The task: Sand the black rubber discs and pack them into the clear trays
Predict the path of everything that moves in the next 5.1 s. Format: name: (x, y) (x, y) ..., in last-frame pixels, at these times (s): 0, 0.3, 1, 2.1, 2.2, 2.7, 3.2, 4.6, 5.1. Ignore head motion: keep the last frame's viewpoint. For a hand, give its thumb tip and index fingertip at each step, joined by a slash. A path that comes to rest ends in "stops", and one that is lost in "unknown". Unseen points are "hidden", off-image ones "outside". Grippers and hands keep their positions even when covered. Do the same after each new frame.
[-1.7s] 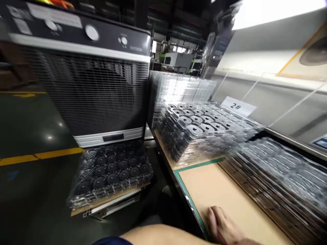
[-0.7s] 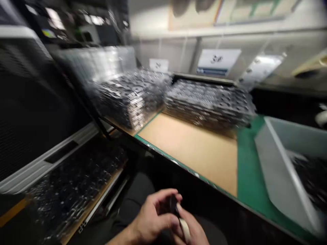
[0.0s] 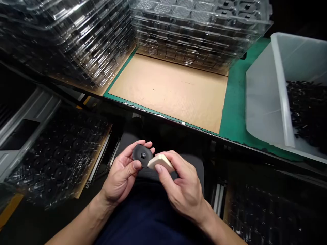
cream sanding block: (161, 163) (159, 165) (163, 169) (152, 177) (156, 164) (155, 174) (150, 173) (152, 162) (148, 167)
black rubber disc: (142, 156) (141, 157) (145, 162) (139, 169) (139, 172) (140, 172) (141, 181) (138, 158) (136, 157)
left hand: (143, 159)/(145, 141) (142, 162)/(143, 142) (147, 172)/(146, 145) (133, 155)/(146, 155) (133, 156)/(147, 156) (136, 159)/(148, 158) (141, 162)/(155, 167) (138, 165)/(137, 147) (133, 161)/(134, 145)
right hand: (159, 164)/(155, 161) (158, 166)/(153, 163) (161, 168)/(157, 168) (152, 173)/(153, 182) (153, 172)/(153, 178) (153, 172)/(152, 178) (154, 174)/(147, 171) (148, 160)/(151, 171) (147, 166)/(148, 172)

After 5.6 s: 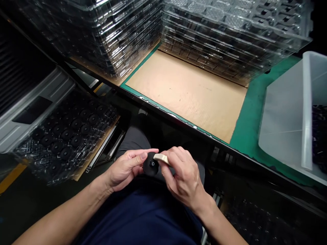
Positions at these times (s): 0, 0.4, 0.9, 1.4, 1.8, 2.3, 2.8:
cream sanding block: (162, 159) (152, 171) (163, 162) (161, 158) (172, 175) (175, 175) (170, 178)
black rubber disc: (151, 164) (150, 177) (153, 152) (153, 166) (162, 158) (168, 158) (163, 160)
left hand: (150, 153)/(157, 152) (153, 154)/(159, 161) (153, 164)/(150, 139) (149, 167)/(155, 150) (157, 160)/(160, 141) (168, 156)/(170, 143) (176, 165)/(169, 152)
right hand: (162, 160)/(159, 160) (161, 167)/(153, 164) (160, 159)/(157, 165) (163, 159)/(159, 158) (175, 158)/(169, 167) (176, 157)/(174, 173) (175, 163)/(173, 179)

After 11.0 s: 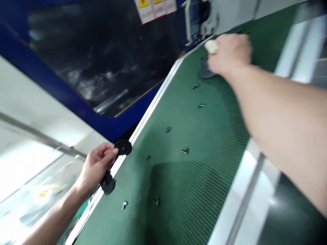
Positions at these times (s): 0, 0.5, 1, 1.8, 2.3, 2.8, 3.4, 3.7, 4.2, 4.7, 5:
cream sanding block: (212, 47) (127, 223) outside outside outside outside hidden hidden hidden hidden hidden
black rubber disc: (107, 182) hidden outside outside outside outside hidden hidden hidden hidden hidden
black rubber disc: (123, 147) outside outside outside stops
black rubber disc: (207, 69) (124, 229) outside outside stops
left hand: (120, 150)/(115, 155) outside outside unknown

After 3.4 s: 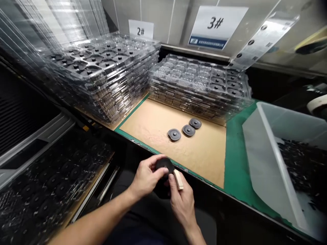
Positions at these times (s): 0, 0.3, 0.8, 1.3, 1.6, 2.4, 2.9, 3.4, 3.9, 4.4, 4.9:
cream sanding block: (178, 180) (172, 197) (177, 198) (165, 198) (167, 198) (164, 198) (165, 204) (161, 205) (157, 203) (161, 200) (162, 200)
black rubber disc: (164, 167) (156, 197) (148, 188) (152, 192) (151, 198) (150, 200) (149, 204) (151, 211) (150, 212) (150, 197) (151, 191)
left hand: (166, 166)/(167, 155) (158, 203)/(161, 180) (148, 187)/(152, 175) (154, 200)/(154, 176) (150, 201)/(153, 179) (147, 188)/(154, 182) (145, 185)/(156, 188) (149, 192)/(159, 193) (149, 190)/(160, 193) (146, 187)/(153, 185) (148, 187)/(153, 179)
right hand: (172, 174)/(169, 173) (162, 192)/(159, 199) (170, 195)/(170, 192) (166, 207)/(160, 201) (166, 204)/(161, 201) (165, 205)/(160, 203) (163, 212)/(158, 215) (162, 211)/(156, 208) (161, 207)/(155, 199) (159, 205)/(155, 203) (160, 201)/(156, 204)

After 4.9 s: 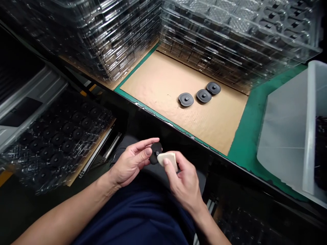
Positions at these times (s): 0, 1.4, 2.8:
cream sanding block: (168, 161) (162, 167) (167, 156)
left hand: (154, 148)/(158, 142) (151, 150)/(154, 141) (152, 158)/(151, 138)

